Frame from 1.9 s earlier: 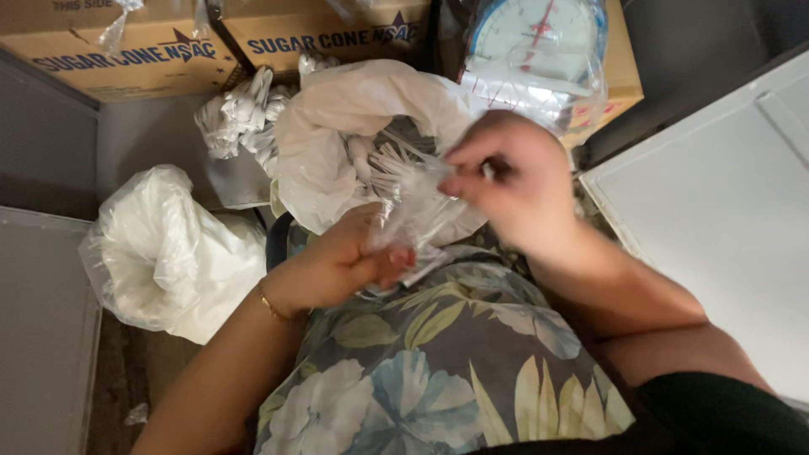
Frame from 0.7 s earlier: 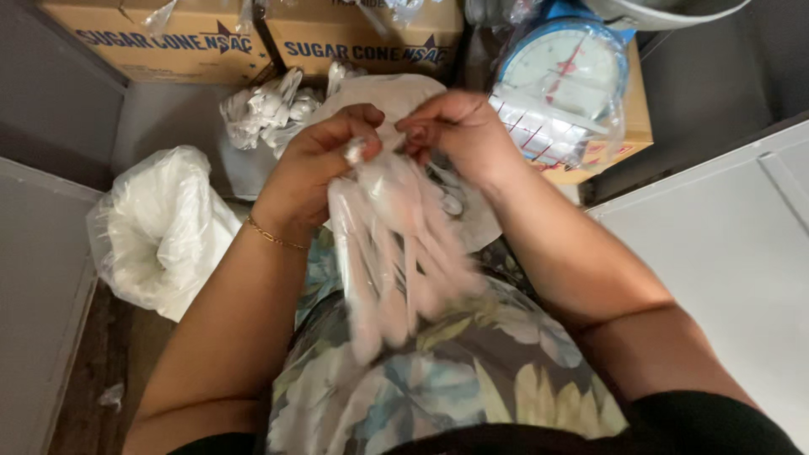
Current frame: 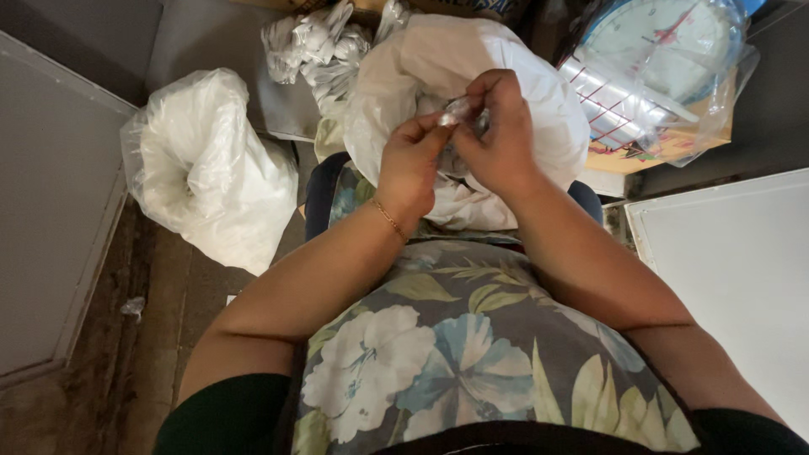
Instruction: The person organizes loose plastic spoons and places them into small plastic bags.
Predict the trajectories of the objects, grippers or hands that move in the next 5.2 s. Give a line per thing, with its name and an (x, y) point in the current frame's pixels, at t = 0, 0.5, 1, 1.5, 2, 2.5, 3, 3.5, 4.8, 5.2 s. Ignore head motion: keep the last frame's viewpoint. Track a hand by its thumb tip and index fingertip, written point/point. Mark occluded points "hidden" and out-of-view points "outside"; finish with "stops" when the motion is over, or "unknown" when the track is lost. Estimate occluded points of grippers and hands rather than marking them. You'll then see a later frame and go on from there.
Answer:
small clear bag of white spoons: (460, 124) (460, 154) (505, 154) (292, 95) (299, 19) hidden hidden hidden hidden hidden
small clear plastic bag: hidden hidden hidden hidden hidden outside outside (488, 190) (464, 195) (478, 197)
left hand: (447, 127)/(452, 119) (440, 125)/(459, 125) (499, 174)/(506, 173) (273, 68)/(286, 69) (323, 74)/(316, 54) (367, 144)/(358, 129) (347, 135)/(347, 126) (435, 198)/(443, 135) (451, 181)/(446, 157) (439, 170)/(437, 173)
right hand: (460, 123)/(477, 92) (458, 152)/(457, 126) (523, 130)/(531, 128) (577, 176)/(569, 152) (538, 200)/(531, 169) (606, 15)/outside outside (586, 154)/(572, 144) (485, 218)/(476, 200) (494, 211)/(476, 202)

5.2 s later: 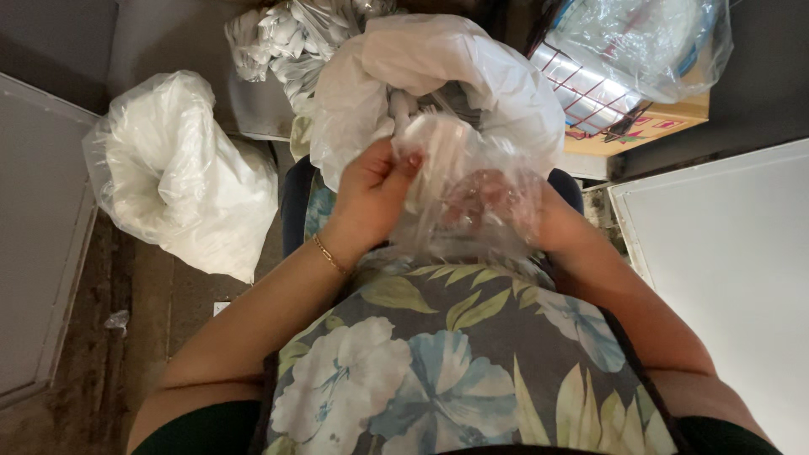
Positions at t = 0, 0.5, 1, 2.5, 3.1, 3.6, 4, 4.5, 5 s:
small clear plastic bag: (465, 190) (485, 166) (486, 156) (728, 64) (688, 179) (512, 199) (414, 182) (418, 156) (425, 157)
left hand: (423, 162)/(422, 166) (457, 196)/(451, 158) (393, 157)/(383, 141) (417, 202)/(428, 175) (419, 198)/(426, 165) (441, 154)/(452, 142) (350, 118)/(348, 143) (283, 136)/(291, 133) (308, 158)/(303, 151)
right hand: (483, 204)/(465, 195) (473, 189)/(488, 173) (589, 133)/(602, 131) (722, 91)/(725, 88) (697, 160)/(693, 160) (501, 171)/(484, 161) (509, 250)/(486, 197) (534, 155)/(534, 153) (526, 151)/(546, 147)

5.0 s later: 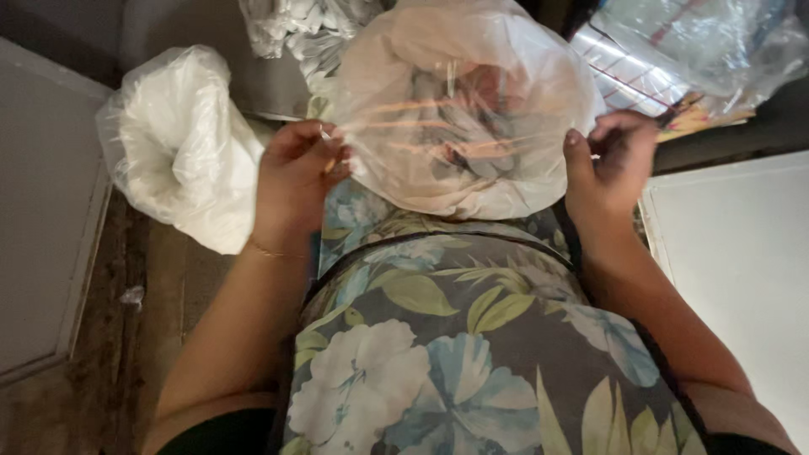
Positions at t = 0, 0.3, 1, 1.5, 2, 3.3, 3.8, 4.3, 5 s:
small clear plastic bag: (455, 139) (470, 152) (469, 131) (466, 122) (460, 107) (424, 107) (476, 115) (469, 127) hidden
thick bunch of white plastic spoons: hidden hidden hidden hidden hidden (517, 119) (607, 107) (557, 90) (492, 187)
left hand: (333, 138)/(328, 130) (454, 175)/(444, 176) (444, 154)/(428, 154) (439, 135)/(437, 83) (412, 108)/(439, 86) (376, 143)/(396, 95) (440, 156)/(447, 93) (469, 158)/(464, 94) (453, 187)/(481, 124)
right hand: (562, 135)/(586, 131) (467, 184)/(480, 176) (490, 157)/(499, 148) (501, 148)/(517, 113) (526, 123)/(503, 97) (501, 137)/(513, 105) (622, 81)/(614, 54) (546, 72)/(565, 53) (452, 201)/(451, 172)

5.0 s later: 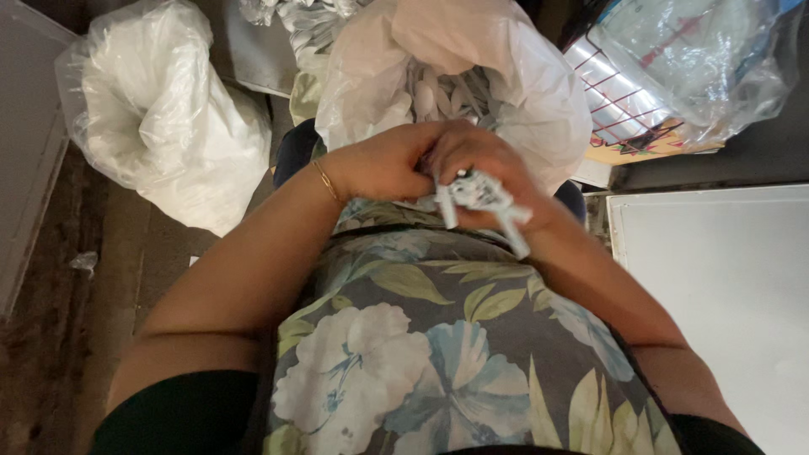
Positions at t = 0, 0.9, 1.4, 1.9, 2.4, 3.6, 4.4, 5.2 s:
small clear plastic bag: hidden (425, 143) (434, 157) (466, 120) (476, 112) hidden hidden hidden
thick bunch of white plastic spoons: (478, 196) (406, 131) (434, 157) (469, 125) (473, 123) hidden hidden hidden
left hand: (438, 190)/(472, 131) (398, 155)/(422, 111) (430, 171)/(445, 129) (445, 127)/(477, 71) (460, 124)/(496, 70) outside (611, 57)/(581, 47) (477, 103)/(453, 54)
right hand: (436, 204)/(440, 175) (434, 159)/(442, 107) (409, 185)/(413, 118) (461, 160)/(510, 42) (495, 118)/(522, 70) unknown

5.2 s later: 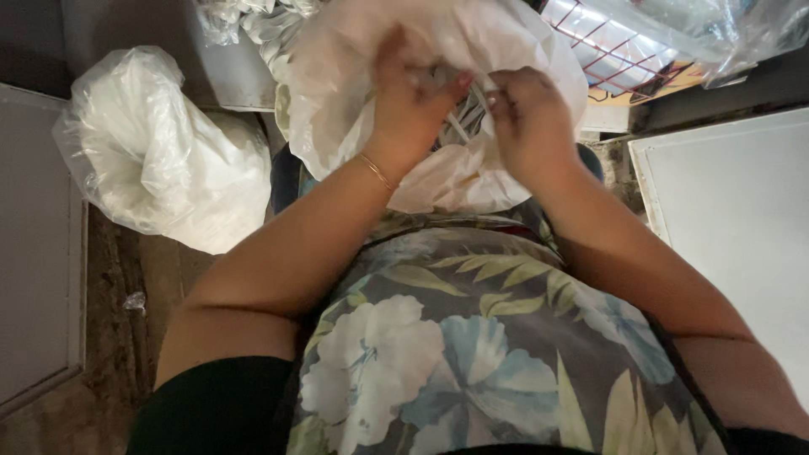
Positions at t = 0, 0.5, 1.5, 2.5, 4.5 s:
small stack of white plastic spoons: hidden (336, 96) (401, 144) (533, 54) hidden
left hand: (456, 83)/(423, 37) (375, 99)/(378, 95) (412, 111)/(424, 110) (564, 2)/(574, 17) (541, 74)/(560, 39)
right hand: (484, 107)/(480, 93) (423, 112)/(430, 93) (458, 172)/(440, 135) (536, 165)/(549, 147) (661, 133)/(658, 113)

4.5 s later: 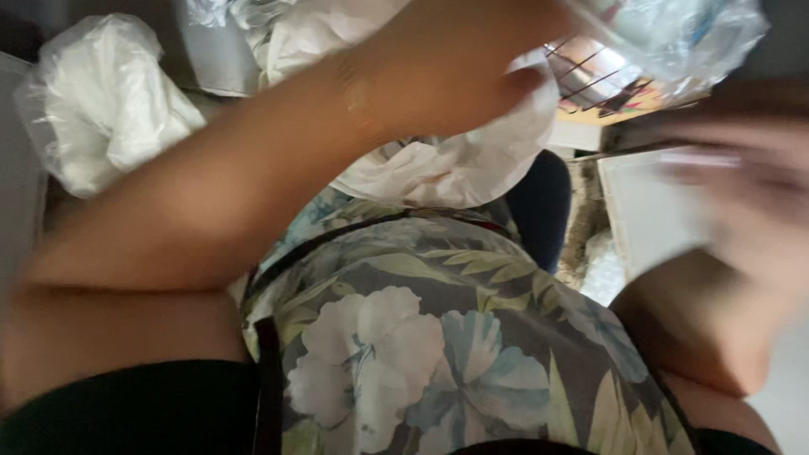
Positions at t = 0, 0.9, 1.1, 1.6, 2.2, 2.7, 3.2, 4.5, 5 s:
small stack of white plastic spoons: hidden (394, 115) (401, 81) (311, 131) (351, 98) (325, 132) (319, 113) (423, 141) (297, 127)
left hand: (538, 71)/(561, 37) (390, 148)/(380, 111) (402, 91)/(377, 42) (321, 103)/(323, 100) (366, 93)/(351, 74) (317, 83)/(333, 84) (355, 135)/(341, 119) (422, 174)/(436, 148) (308, 135)/(328, 133)
right hand: (651, 145)/(650, 124) (411, 132)/(413, 123) (405, 115)/(400, 107) (436, 127)/(436, 119) (388, 139)/(386, 107) (443, 116)/(427, 91) (380, 112)/(391, 103) (441, 126)/(458, 98) (424, 121)/(417, 119)

